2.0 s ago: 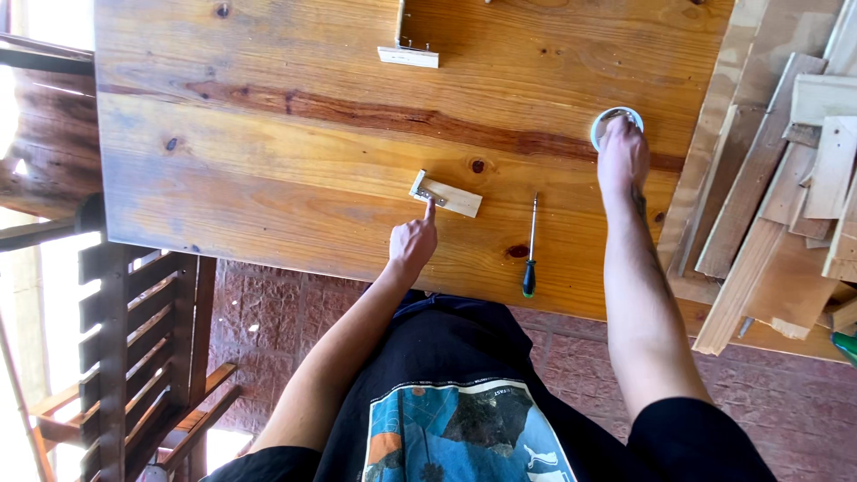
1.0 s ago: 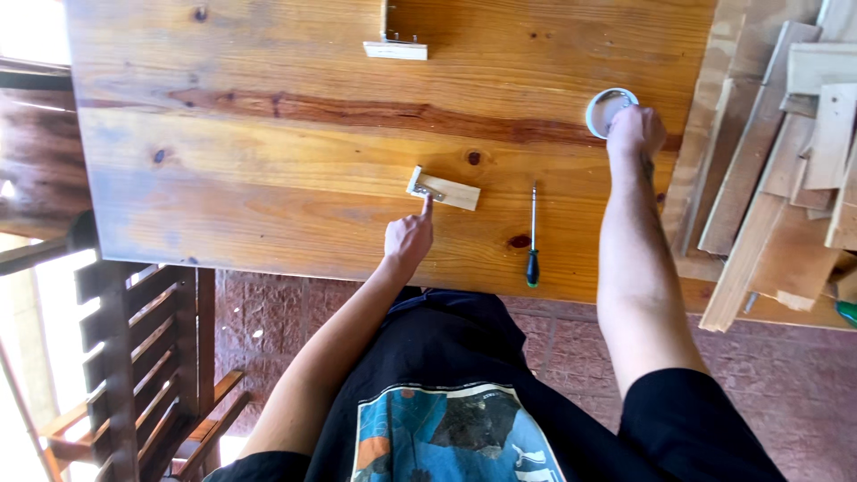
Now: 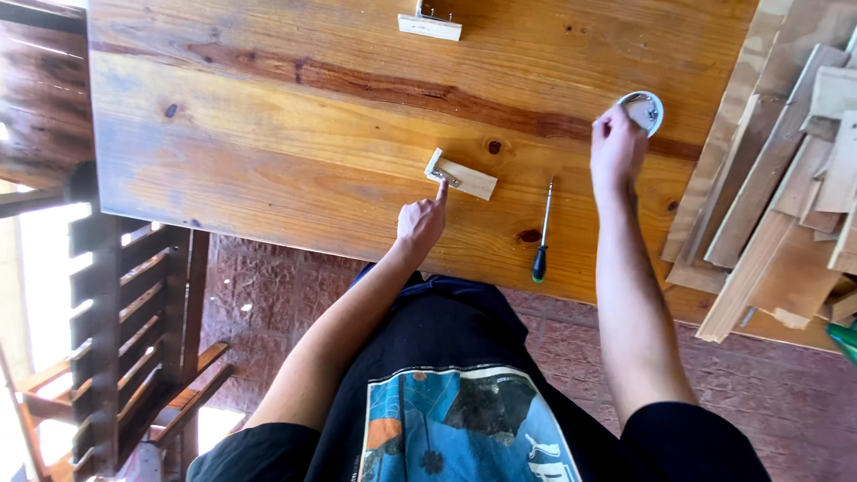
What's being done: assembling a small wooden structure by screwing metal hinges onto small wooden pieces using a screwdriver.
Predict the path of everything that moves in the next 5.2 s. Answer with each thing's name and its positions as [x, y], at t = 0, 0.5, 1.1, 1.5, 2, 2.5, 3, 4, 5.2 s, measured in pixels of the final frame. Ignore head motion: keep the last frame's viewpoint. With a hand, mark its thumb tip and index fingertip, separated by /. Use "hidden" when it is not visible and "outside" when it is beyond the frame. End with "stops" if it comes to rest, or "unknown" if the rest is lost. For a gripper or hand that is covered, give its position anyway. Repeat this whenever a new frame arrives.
screwdriver with black and green handle: [545, 232] [545, 232] [545, 232] [545, 232] [545, 232] [545, 232] [543, 233] [494, 218] [473, 196]
small dark screw: hidden [460, 195] [449, 190] [445, 183] [450, 183] [450, 184] hidden hidden hidden
left hand: [435, 210]/[445, 181] [436, 203]/[442, 182] [437, 204]/[443, 182] [437, 206]/[442, 183] [445, 193]/[445, 181] [451, 189]/[448, 180] [457, 191]/[455, 183] stops
right hand: [604, 117]/[605, 122] [465, 188]/[463, 182] [453, 188]/[452, 183] [449, 185]/[449, 181] [451, 186]/[452, 182] [453, 184]/[454, 181] [526, 245]/[556, 253] [502, 231]/[501, 218] [481, 204]/[482, 204]

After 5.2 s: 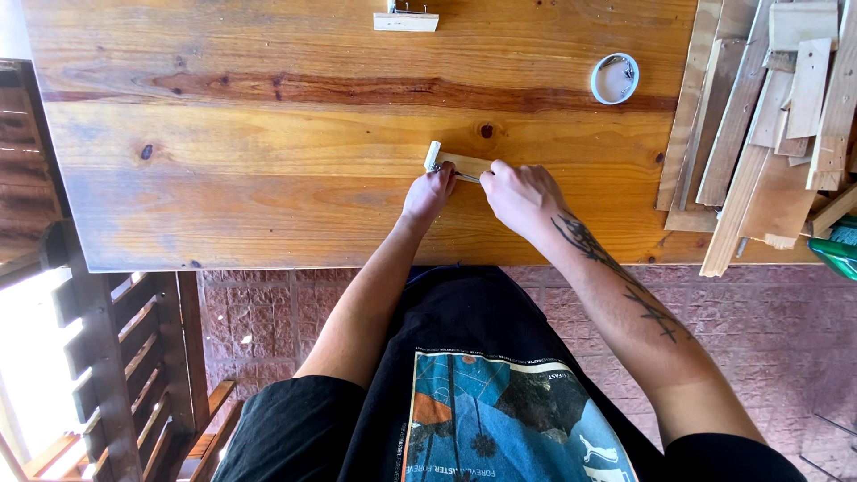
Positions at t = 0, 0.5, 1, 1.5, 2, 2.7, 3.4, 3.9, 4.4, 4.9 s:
screwdriver with black and green handle: [482, 181] [480, 180] [476, 180] [470, 175] [466, 174] [471, 178] [471, 177] [472, 175] [469, 174] hidden
right hand: [495, 187]/[494, 186] [497, 185]/[497, 189] [493, 184]/[491, 188] [485, 186]/[484, 182] [473, 179]/[480, 183] [483, 183]/[489, 190] [477, 174]/[487, 191] [488, 176]/[486, 175] [489, 182]/[485, 184] [480, 188]/[468, 177]

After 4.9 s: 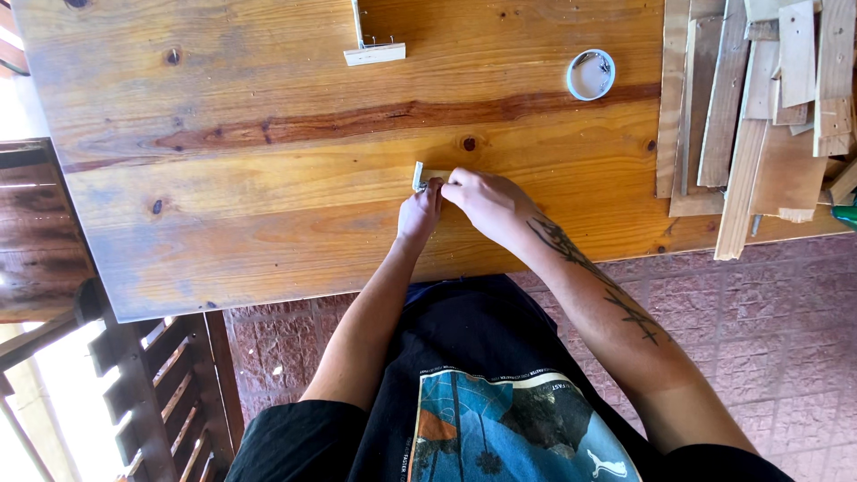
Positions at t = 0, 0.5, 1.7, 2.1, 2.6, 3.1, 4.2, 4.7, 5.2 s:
screwdriver with black and green handle: hidden hidden hidden hidden [465, 187] [554, 195] stops
left hand: [441, 191]/[443, 184] [444, 190]/[442, 184] [445, 187]/[445, 181] [442, 189]/[441, 183] [441, 188]/[441, 181] [441, 215]/[431, 186] [447, 227]/[425, 208] [451, 222]/[428, 202] [439, 222]/[421, 201]
right hand: [462, 203]/[449, 194] [459, 187]/[468, 195] [468, 181]/[470, 189] [471, 187]/[470, 195] [472, 188]/[482, 202] [553, 221]/[564, 219] [600, 74]/[593, 79] [600, 76]/[592, 78] [612, 69]/[605, 67]

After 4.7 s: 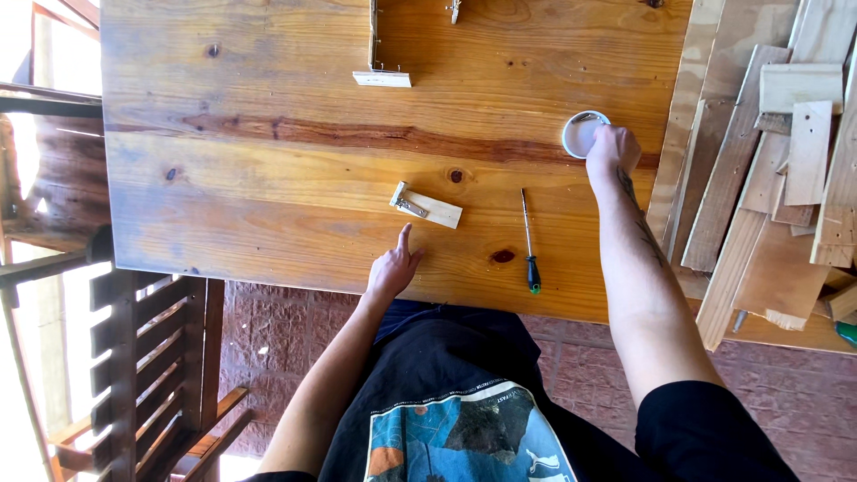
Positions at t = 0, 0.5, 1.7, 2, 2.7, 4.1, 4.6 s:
L-shaped wooden piece with metal hinge: [427, 206] [427, 206] [427, 206] [427, 206] [425, 213] [417, 210] [417, 222]
small dark screw: hidden [605, 135] [472, 178] [425, 202] [428, 199] [419, 206] [416, 206]
left hand: [424, 249]/[409, 226] [412, 247]/[402, 223] [411, 248]/[404, 229] [422, 253]/[413, 220] [424, 241]/[410, 210] [418, 238]/[412, 207] [412, 212]/[411, 207]
right hand: [604, 142]/[597, 142] [615, 137]/[608, 133] [476, 180]/[475, 179] [423, 205]/[423, 201] [426, 199]/[428, 195] [420, 202]/[426, 201] [418, 205]/[426, 203]

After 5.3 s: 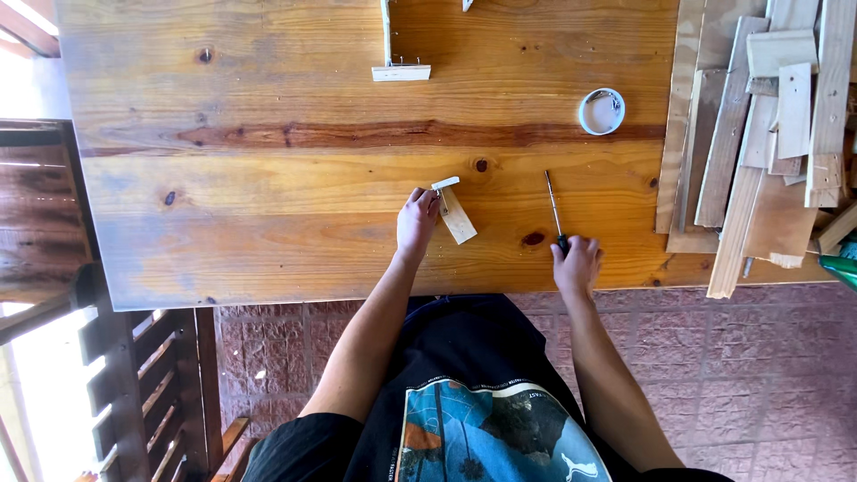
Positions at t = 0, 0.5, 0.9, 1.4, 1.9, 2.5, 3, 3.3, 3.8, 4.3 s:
screwdriver with black and green handle: [557, 221] [518, 227] [494, 222] [484, 227] [482, 226] [480, 228] [477, 230] [477, 229] [474, 227] [447, 207]
right hand: [551, 246]/[569, 241] [523, 234]/[517, 227] [506, 226]/[496, 221] [495, 232]/[489, 222] [493, 232]/[490, 221] [494, 232]/[492, 222] [491, 234]/[490, 223] [490, 233]/[490, 223] [487, 231]/[491, 222] [465, 212]/[462, 207]

